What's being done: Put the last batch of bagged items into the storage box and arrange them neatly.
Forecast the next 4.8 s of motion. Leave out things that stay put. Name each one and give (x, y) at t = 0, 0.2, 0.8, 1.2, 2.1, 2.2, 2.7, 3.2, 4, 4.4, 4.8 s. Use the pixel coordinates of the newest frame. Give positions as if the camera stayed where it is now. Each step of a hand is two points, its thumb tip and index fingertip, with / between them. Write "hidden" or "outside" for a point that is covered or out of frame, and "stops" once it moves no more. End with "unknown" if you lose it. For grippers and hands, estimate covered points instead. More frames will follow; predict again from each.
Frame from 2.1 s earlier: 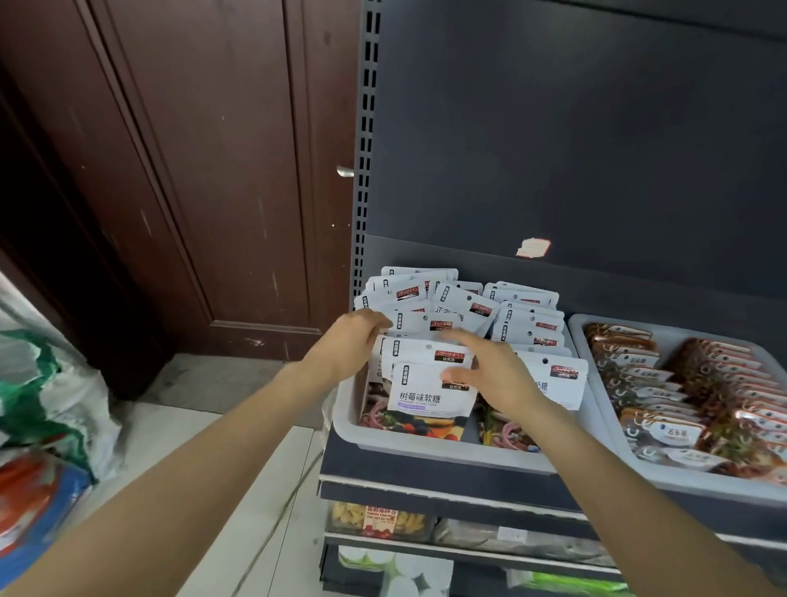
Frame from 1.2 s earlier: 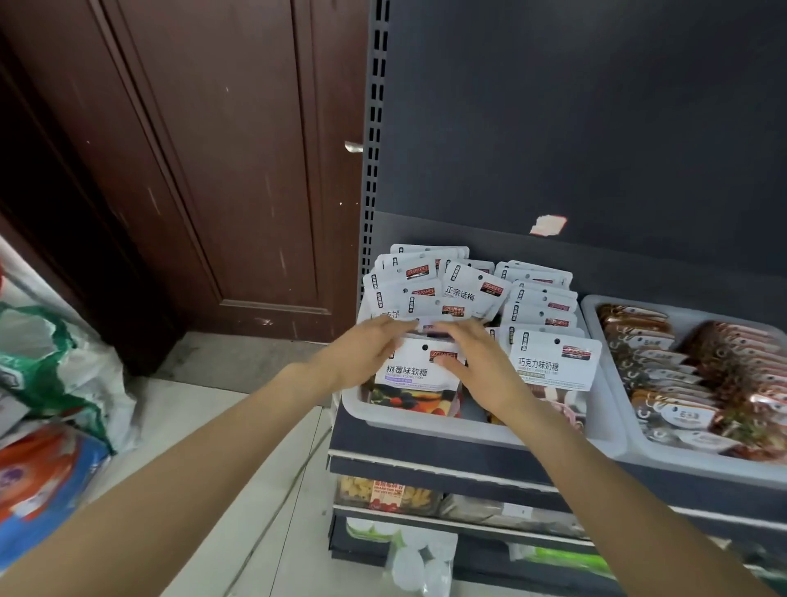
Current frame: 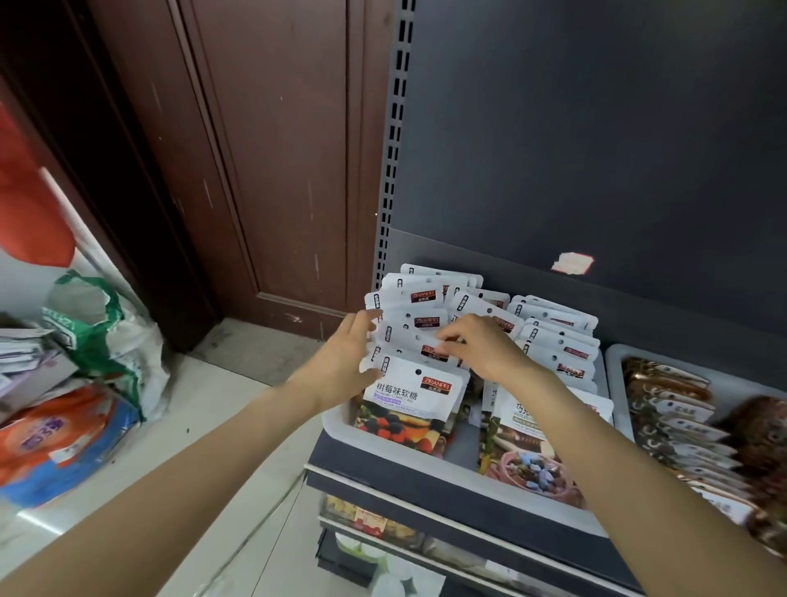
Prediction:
white preserved plum pouch: (486, 313) (486, 313) (486, 313) (486, 313) (468, 327) (457, 330) (412, 346) (416, 349) (407, 344) (411, 343) (419, 342)
white and blue coconut candy pouch: (441, 272) (441, 272) (441, 272) (441, 272) (441, 272) (441, 272) (441, 272) (441, 272) (441, 272) (441, 272) (444, 292)
left hand: (383, 370)/(384, 312) (390, 376)/(391, 311) (377, 382)/(391, 314) (401, 369)/(403, 324) (400, 370)/(409, 326) (395, 367)/(406, 329) (391, 378)/(406, 314) (395, 374)/(402, 321) (391, 376)/(405, 299) (398, 379)/(406, 282) (419, 373)/(428, 287)
right hand: (435, 344)/(430, 338) (440, 347)/(426, 337) (442, 366)/(424, 348) (421, 360)/(409, 348) (487, 321)/(484, 306) (478, 312)/(470, 310) (423, 322)/(413, 318) (459, 299)/(469, 298) (444, 307)/(440, 297) (447, 310)/(433, 294) (469, 292)/(468, 266)

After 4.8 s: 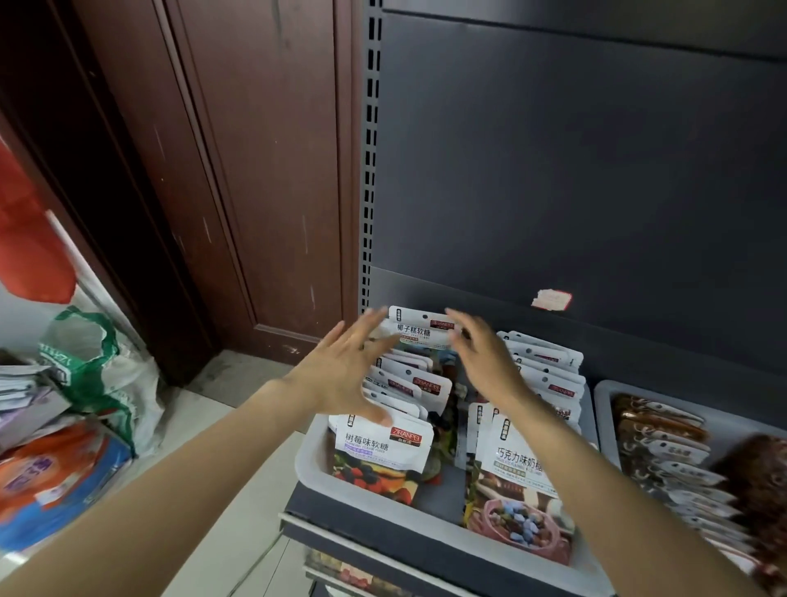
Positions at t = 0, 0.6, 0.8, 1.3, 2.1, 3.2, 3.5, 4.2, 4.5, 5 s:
row of white candy pouches with raspberry label: (385, 431) (387, 433) (386, 431) (387, 429) (378, 405) stops
row of white candy pouches with chocolate label: (524, 449) (524, 449) (524, 449) (532, 449) (540, 454) (552, 457) (553, 461) (555, 465) (551, 461) (548, 459)
white and blue coconut candy pouch: (423, 330) (412, 341) (409, 342) (403, 342) (394, 342) stops
left hand: (395, 416)/(405, 326) (398, 415)/(411, 320) (397, 414)/(410, 335) (407, 407)/(423, 329) (527, 458)/(503, 395) (519, 479)/(516, 380) (520, 481)/(513, 378) (547, 447)/(516, 376) (528, 403)/(512, 368) (511, 371)/(506, 371)
right hand: (446, 331)/(445, 303) (433, 342)/(424, 339) (449, 339)/(430, 326) (484, 392)/(484, 379) (549, 460)/(548, 411) (563, 377)/(576, 344) (552, 375)/(552, 371) (571, 375)/(556, 362) (578, 372)/(565, 340) (571, 409)/(571, 396)

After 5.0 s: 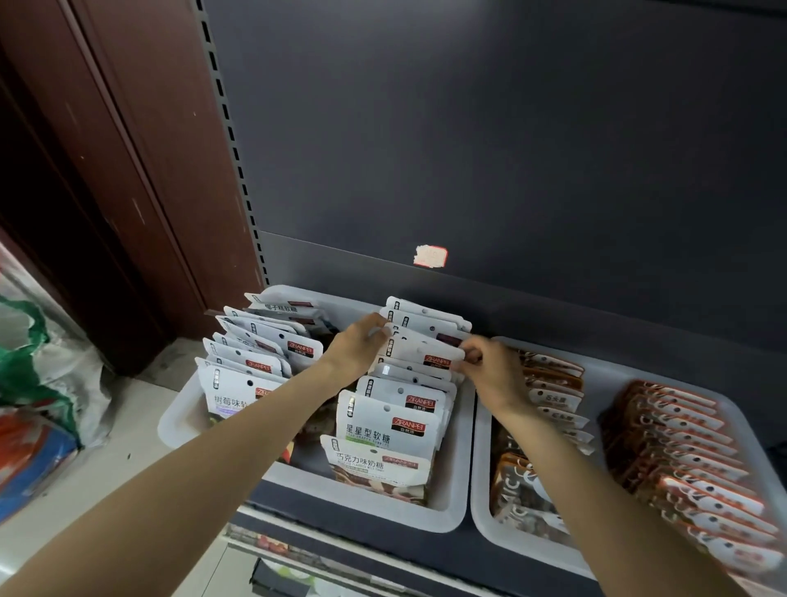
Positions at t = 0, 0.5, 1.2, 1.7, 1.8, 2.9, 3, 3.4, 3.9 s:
left hand: (387, 326)/(388, 328) (385, 317)/(377, 316) (389, 313)/(382, 302) (392, 332)/(393, 318) (391, 326)/(400, 316) (372, 316)/(388, 350) (368, 314)/(387, 347) (352, 378)/(371, 359) (327, 401)/(351, 341)
right hand: (448, 361)/(450, 349) (457, 355)/(477, 320) (448, 327)/(448, 329) (449, 341)/(448, 310) (449, 347)/(449, 322) (386, 423)/(416, 338) (379, 418)/(414, 330) (401, 399)/(413, 351) (376, 407)/(388, 349)

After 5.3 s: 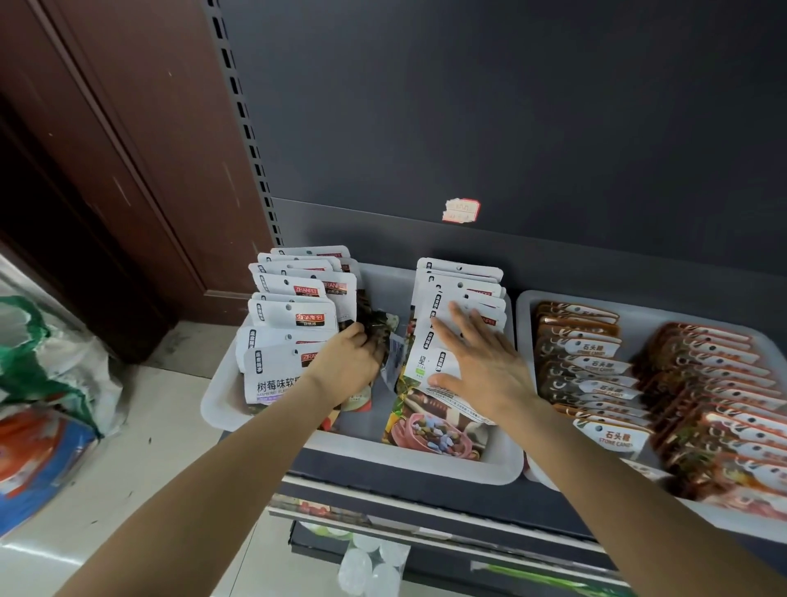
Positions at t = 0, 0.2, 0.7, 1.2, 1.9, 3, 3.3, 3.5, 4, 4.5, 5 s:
row of white candy pouches with raspberry label: (298, 338) (293, 339) (284, 341) (281, 340) (282, 366) (288, 349) (288, 349) (288, 349) (292, 349) (296, 358) (301, 358)
row of white candy pouches with chocolate label: (448, 363) (449, 364) (445, 363) (442, 340) stops
berry gummy pouch with purple label: (393, 359) (387, 369) (386, 346) (396, 323) (363, 304) (473, 410) (462, 391) (457, 420) (450, 419) (476, 416) (476, 416)
left hand: (355, 373)/(368, 352) (348, 376)/(376, 353) (361, 306)/(380, 300) (375, 314)/(376, 262) (334, 332)/(342, 289) (398, 383)/(413, 348) (398, 372)/(404, 374) (399, 372)/(409, 363) (338, 379)/(347, 322) (256, 299)/(254, 260) (275, 319)/(306, 282)
right hand: (428, 372)/(435, 308) (428, 372)/(434, 309) (421, 369)/(437, 293) (433, 286)/(435, 284) (411, 259)/(405, 254) (531, 346)/(500, 328) (521, 331)/(490, 314) (488, 391)/(464, 367) (470, 385)/(440, 358) (257, 350)/(285, 249) (298, 329)/(326, 284)

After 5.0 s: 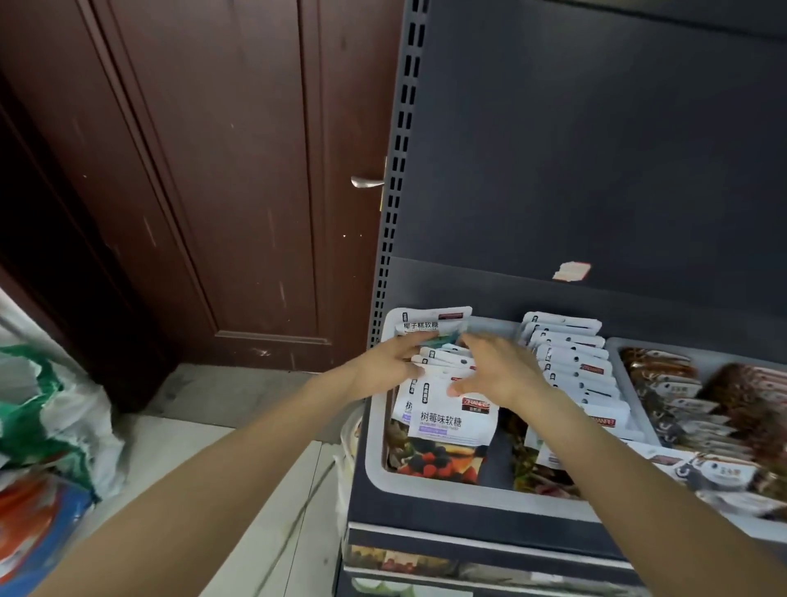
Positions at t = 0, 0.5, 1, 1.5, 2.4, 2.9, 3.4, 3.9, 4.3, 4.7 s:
row of white candy pouches with raspberry label: (443, 412) (462, 415) (473, 420) (466, 414) stops
star gummy pouch with yellow-green picture: hidden hidden (417, 381) hidden hidden hidden hidden (409, 366) (417, 346) (431, 344)
left hand: (416, 375)/(435, 337) (438, 414)/(439, 341) (411, 388)/(418, 325) (415, 393)/(425, 321) (421, 393)/(432, 345) (406, 385)/(422, 364) (413, 368)/(424, 355) (385, 350)/(419, 317) (381, 316)/(398, 300) (393, 310)/(421, 312)
right hand: (444, 385)/(457, 340) (464, 390)/(460, 312) (472, 406)/(456, 323) (447, 396)/(416, 342) (461, 395)/(448, 347) (463, 394)/(448, 348) (464, 393)/(449, 347) (463, 392)/(448, 347) (462, 390)/(448, 328) (481, 389)/(486, 324)

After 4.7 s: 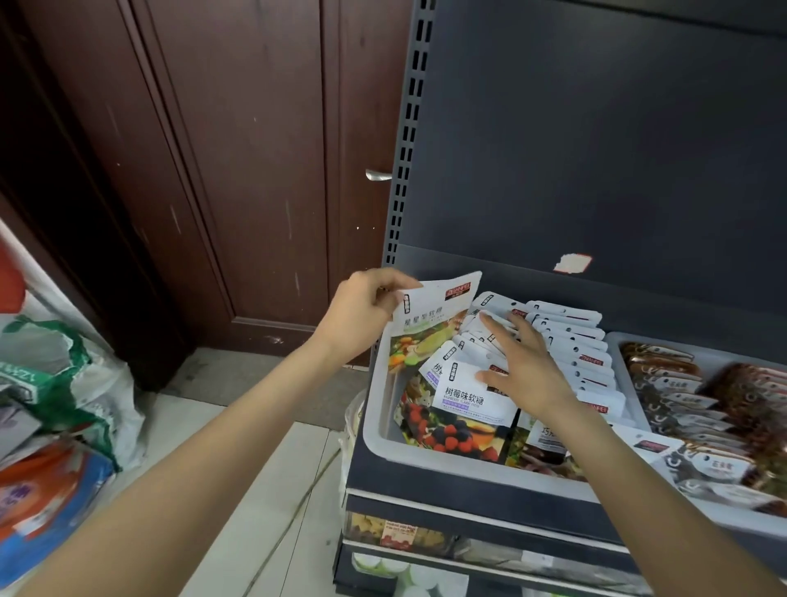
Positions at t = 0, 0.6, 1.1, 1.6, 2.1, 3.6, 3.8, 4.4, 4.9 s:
row of white candy pouches with raspberry label: (465, 391) (501, 349) (493, 358) (479, 368) (478, 373) (485, 373) (488, 375) (489, 393) (480, 411)
star gummy pouch with yellow-green picture: (428, 322) (456, 396) (463, 418) (455, 416) (450, 417) (449, 415) (448, 417) (446, 421) (443, 430)
left hand: (394, 290)/(420, 292) (430, 314)/(456, 322) (451, 363)/(468, 367) (459, 376)/(471, 309) (446, 387)/(449, 305) (464, 387)/(477, 322) (473, 396)/(481, 314) (474, 407)/(480, 332) (468, 421)/(472, 384)
right hand: (477, 371)/(485, 310) (520, 345)/(507, 316) (531, 347)/(519, 313) (483, 322)/(476, 303) (482, 329)/(464, 310) (499, 310)/(491, 310) (510, 317)/(501, 301) (490, 356)/(484, 350) (494, 337)/(496, 281)

